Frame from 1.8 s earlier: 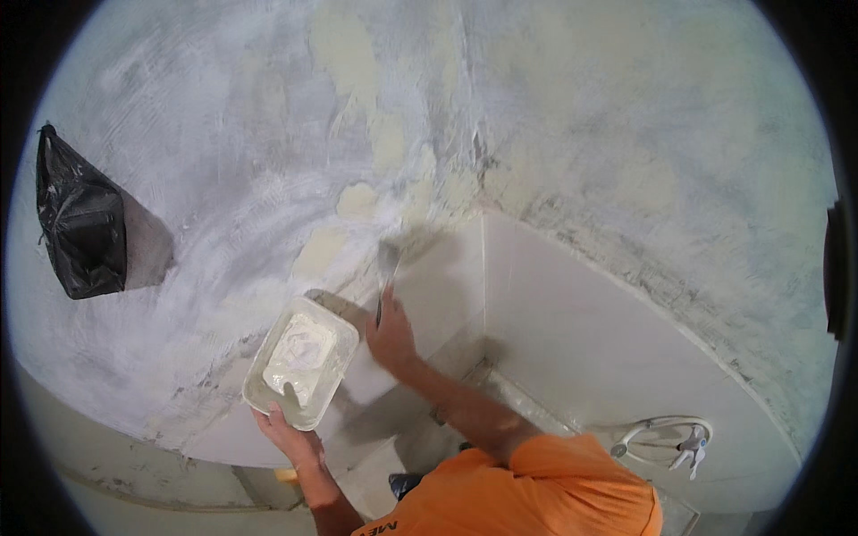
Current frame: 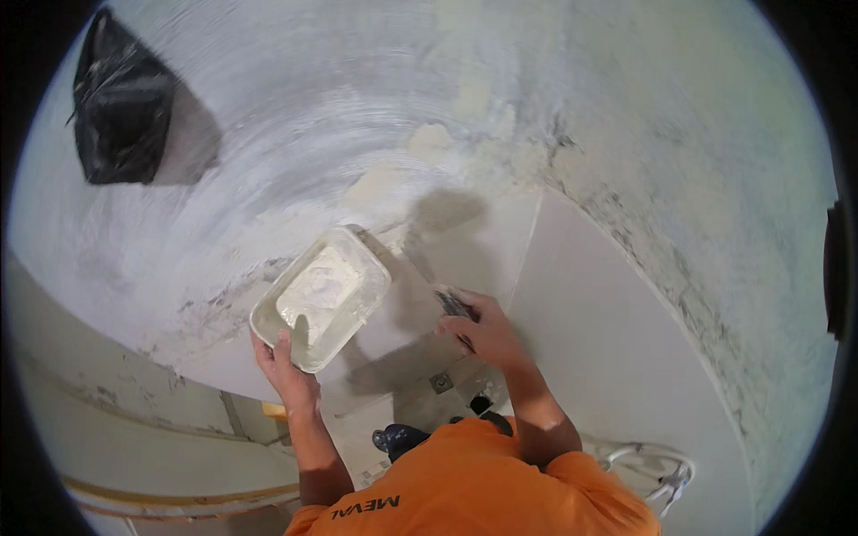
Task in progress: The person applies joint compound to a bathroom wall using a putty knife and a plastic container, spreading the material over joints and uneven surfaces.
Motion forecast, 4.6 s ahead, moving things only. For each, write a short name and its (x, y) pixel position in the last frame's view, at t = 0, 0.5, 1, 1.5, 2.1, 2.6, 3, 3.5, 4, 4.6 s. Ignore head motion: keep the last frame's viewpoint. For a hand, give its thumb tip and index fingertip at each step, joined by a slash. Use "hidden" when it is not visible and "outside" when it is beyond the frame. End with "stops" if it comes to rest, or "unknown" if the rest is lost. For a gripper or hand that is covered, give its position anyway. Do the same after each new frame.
white plastic container: (320, 297) (306, 329) (301, 340) (329, 337) (344, 364) (335, 360) (307, 350) (303, 337) (344, 331) (360, 322)
putty knife with dark handle: (437, 289) (398, 313) (390, 325) (400, 327) (405, 337) (403, 327) (425, 312) (390, 339) (376, 349) (378, 358)
left hand: (280, 330)/(265, 311) (273, 358)/(254, 338) (269, 368)/(255, 349) (303, 383)/(283, 349) (312, 401)/(293, 370) (297, 396)/(273, 361) (282, 385)/(260, 360) (281, 374)/(249, 350) (313, 378)/(286, 342) (324, 359)/(306, 328)
right hand: (449, 322)/(437, 294) (413, 334)/(392, 318) (407, 343)/(390, 325) (407, 346)/(408, 342) (407, 352)/(406, 348) (413, 346)/(414, 341) (438, 333)/(431, 348) (419, 362)/(410, 348) (403, 381)/(394, 345) (408, 388)/(390, 356)

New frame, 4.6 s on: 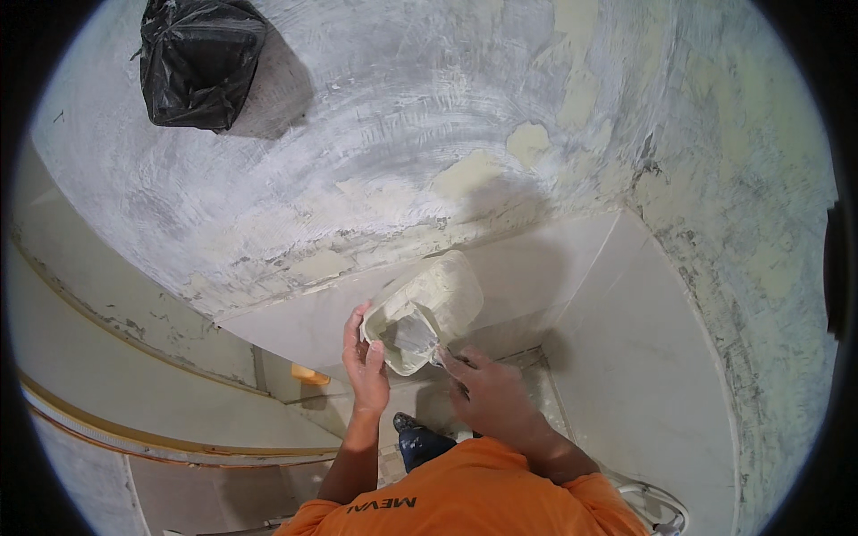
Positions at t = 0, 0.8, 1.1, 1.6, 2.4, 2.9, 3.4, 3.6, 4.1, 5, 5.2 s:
white plastic container: (422, 310) (429, 302) (435, 298) (438, 317) (424, 303) (442, 315) (436, 306) (440, 308) (443, 309) (448, 317) (455, 333)
putty knife with dark handle: (433, 350) (449, 342) (428, 335) (431, 335) (478, 304) (458, 300) (440, 319) (457, 307) (448, 326) (459, 356) (463, 345)
left hand: (378, 340)/(363, 305) (382, 326)/(372, 290) (385, 327)/(379, 291) (362, 319)/(382, 302) (358, 311)/(380, 297) (378, 306)/(403, 302) (367, 304)/(395, 305) (368, 306)/(396, 304) (368, 304)/(397, 300) (386, 288)/(415, 296) (399, 290)/(423, 300)
right hand: (457, 385)/(446, 350) (467, 373)/(465, 342) (442, 368)/(446, 342) (462, 357)/(456, 335) (502, 326)/(502, 305) (494, 313)/(492, 295) (478, 331)/(473, 312) (491, 324)/(489, 305) (484, 344)/(481, 326) (503, 359)/(495, 356) (508, 342)/(497, 339)

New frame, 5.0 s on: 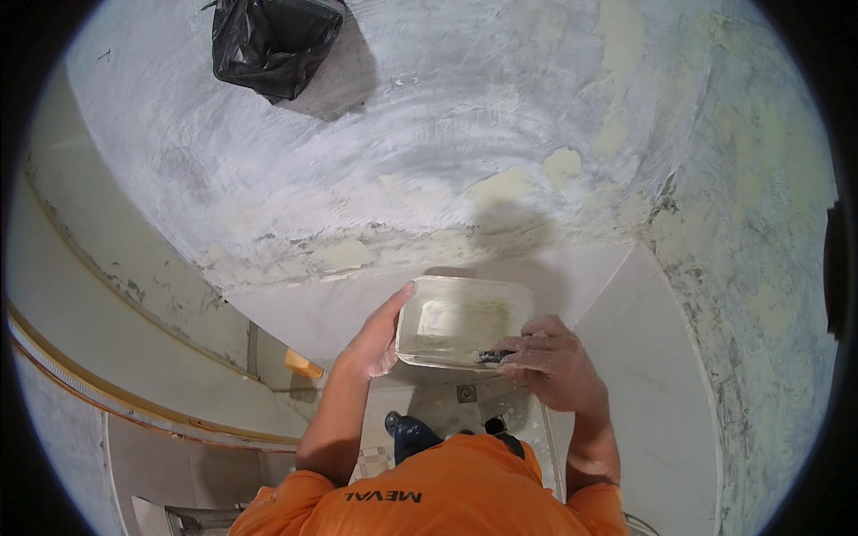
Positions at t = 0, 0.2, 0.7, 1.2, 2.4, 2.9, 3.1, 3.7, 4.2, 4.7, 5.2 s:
white plastic container: (464, 322) (468, 338) (460, 315) (491, 286) (487, 248) (505, 252) (501, 251) (471, 262) (463, 270) (487, 283) (480, 294)
putty knife with dark handle: (473, 359) (479, 348) (521, 303) (592, 274) (627, 163) (638, 195) (666, 136) (625, 205) (643, 130) (629, 228) (645, 198)
left hand: (409, 286)/(433, 298) (422, 289)/(440, 303) (403, 279)/(427, 290) (417, 257)/(448, 264) (403, 225)/(440, 224) (428, 226)/(464, 228) (429, 225)/(463, 229) (396, 244)/(434, 246) (391, 250)/(423, 250) (422, 262)/(456, 263) (402, 272)/(438, 264)
right hand: (515, 367)/(508, 362) (521, 351)/(513, 346) (548, 310)/(548, 306) (604, 308)/(587, 282) (608, 189)/(629, 175) (626, 224)/(641, 210) (656, 169)/(674, 152) (609, 236)/(637, 210) (624, 171)/(648, 163) (617, 262)/(639, 247) (622, 219)/(648, 205)

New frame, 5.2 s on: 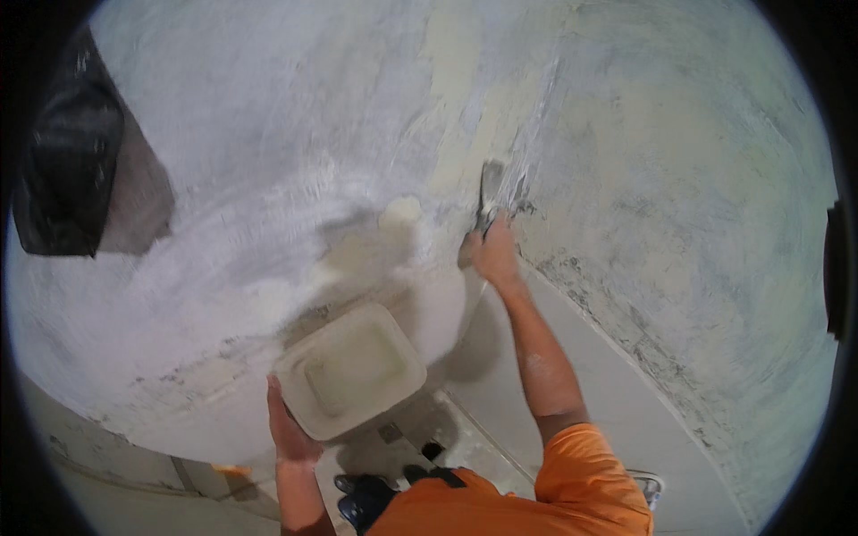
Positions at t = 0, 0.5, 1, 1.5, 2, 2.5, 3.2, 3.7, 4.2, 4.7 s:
white plastic container: (350, 370) (367, 350) (344, 350) (338, 352) (379, 338) (349, 364) (353, 357) (353, 352) (377, 316) (345, 374)
putty knife with dark handle: (488, 204) (497, 182) (446, 231) (470, 210) (484, 266) (440, 303) (440, 248) (481, 207) (449, 308) (459, 283)
left hand: (266, 378)/(297, 355) (281, 349)/(316, 327) (268, 351)/(302, 334) (265, 353)/(297, 338) (301, 341)/(339, 324) (274, 373)/(300, 356) (282, 359)/(318, 352) (276, 354)/(311, 340) (300, 327)/(339, 316) (275, 389)/(306, 372)
right hand: (468, 233)/(492, 209) (485, 221)/(508, 196) (433, 264)/(459, 239) (454, 256)/(472, 238) (472, 297)/(489, 280) (435, 328)/(452, 310) (429, 280)/(454, 263) (465, 246)/(486, 229) (450, 337)/(461, 320) (453, 315)/(470, 292)

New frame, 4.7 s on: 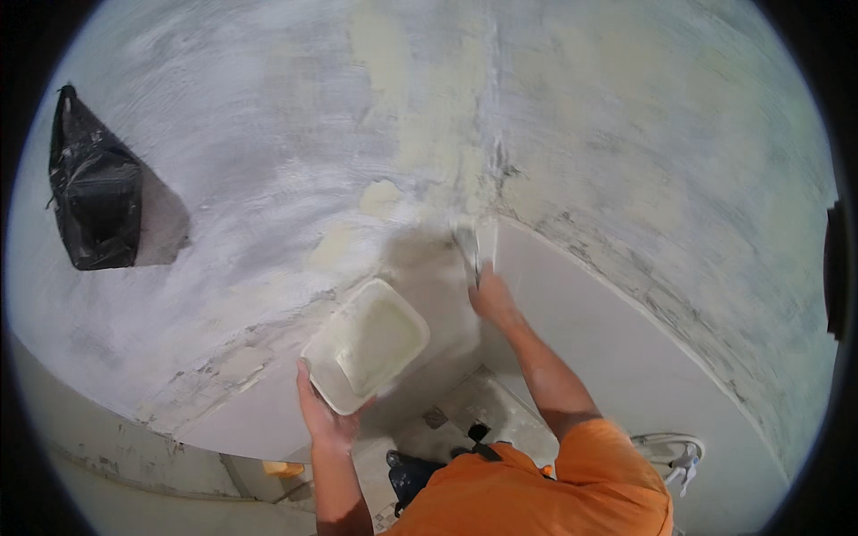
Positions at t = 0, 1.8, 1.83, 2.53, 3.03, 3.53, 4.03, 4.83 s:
white plastic container: (365, 346) (377, 316) (380, 315) (362, 316) (344, 322) (340, 324) (350, 319) (364, 328)
putty knife with dark handle: (477, 255) (446, 277) (450, 281) (443, 286) (489, 157) (435, 306) (438, 256) (499, 191)
left hand: (300, 363)/(331, 348) (305, 329)/(340, 315) (307, 327)/(343, 313) (288, 335)/(324, 312) (285, 341)/(317, 323) (280, 346)/(311, 329) (294, 336)/(324, 318) (302, 346)/(337, 327)
right hand: (475, 286)/(491, 263) (455, 308)/(463, 284) (460, 313)/(467, 287) (454, 308)/(463, 290) (484, 194)/(504, 176) (443, 336)/(458, 312) (439, 290)/(452, 267) (488, 227)/(498, 219)

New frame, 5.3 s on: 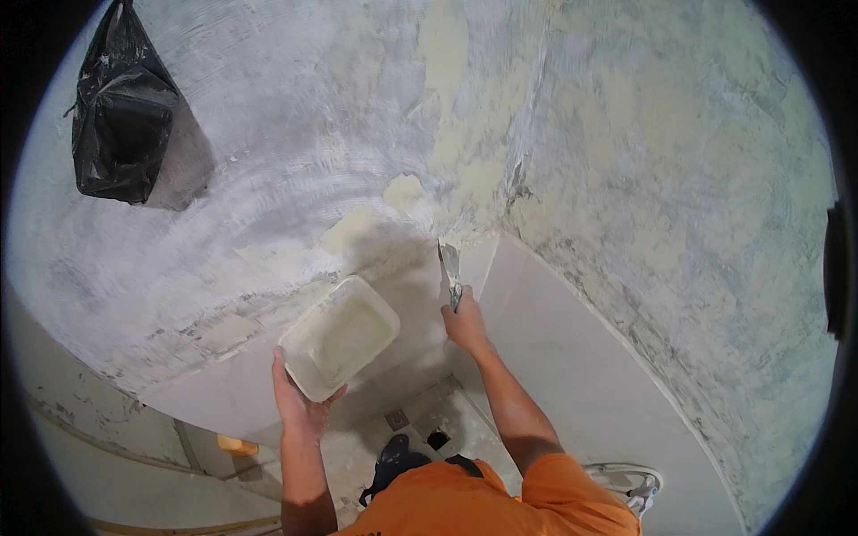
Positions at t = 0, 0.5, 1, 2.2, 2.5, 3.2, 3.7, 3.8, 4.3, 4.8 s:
white plastic container: (338, 338) (347, 327) (326, 332) (337, 311) (302, 320) (324, 326) (334, 333) (342, 329) (351, 317) (401, 362)
putty knife with dark handle: (453, 279) (464, 219) (437, 286) (494, 203) (427, 286) (488, 206) (464, 292) (496, 279) (439, 332) (492, 393)
left hand: (275, 348)/(307, 340) (281, 339)/(314, 328) (261, 347)/(291, 332) (268, 324)/(297, 308) (238, 340)/(264, 322) (250, 339)/(276, 321) (268, 346)/(293, 328) (275, 339)/(301, 322) (308, 336)/(307, 312) (353, 368)/(358, 346)
right hand: (448, 303)/(461, 293) (456, 248)/(471, 237) (438, 308)/(449, 304) (490, 234)/(500, 230) (424, 306)/(434, 298) (479, 233)/(496, 224) (465, 316)/(475, 311) (486, 301)/(494, 301) (444, 341)/(434, 358) (492, 407)/(477, 410)

